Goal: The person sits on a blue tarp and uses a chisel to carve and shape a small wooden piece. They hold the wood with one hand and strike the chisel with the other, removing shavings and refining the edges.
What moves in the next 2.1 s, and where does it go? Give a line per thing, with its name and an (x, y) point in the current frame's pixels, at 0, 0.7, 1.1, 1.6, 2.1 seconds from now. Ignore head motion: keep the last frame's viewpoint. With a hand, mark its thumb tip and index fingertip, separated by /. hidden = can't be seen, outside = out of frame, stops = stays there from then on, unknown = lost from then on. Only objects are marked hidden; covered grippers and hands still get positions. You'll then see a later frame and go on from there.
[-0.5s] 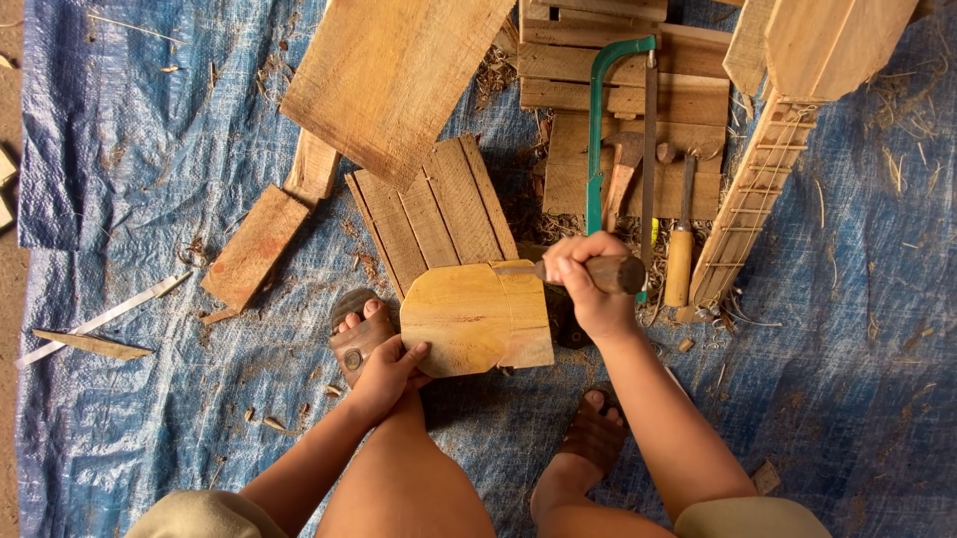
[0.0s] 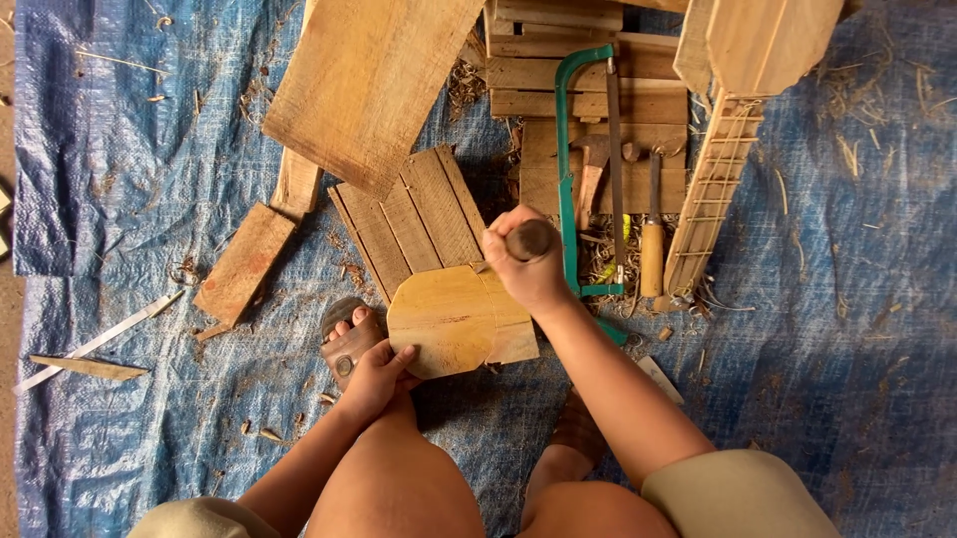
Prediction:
chisel with dark wooden handle: (520, 245) (544, 285) (523, 318) (567, 282) (583, 255)
left hand: (409, 345)/(413, 342) (402, 365)/(409, 360) (415, 350)/(418, 347) (423, 337)/(423, 343) (401, 333)/(395, 341)
right hand: (487, 234)/(495, 243) (514, 282)/(524, 292) (487, 303)/(504, 318) (540, 268)/(549, 281) (615, 232)/(620, 235)

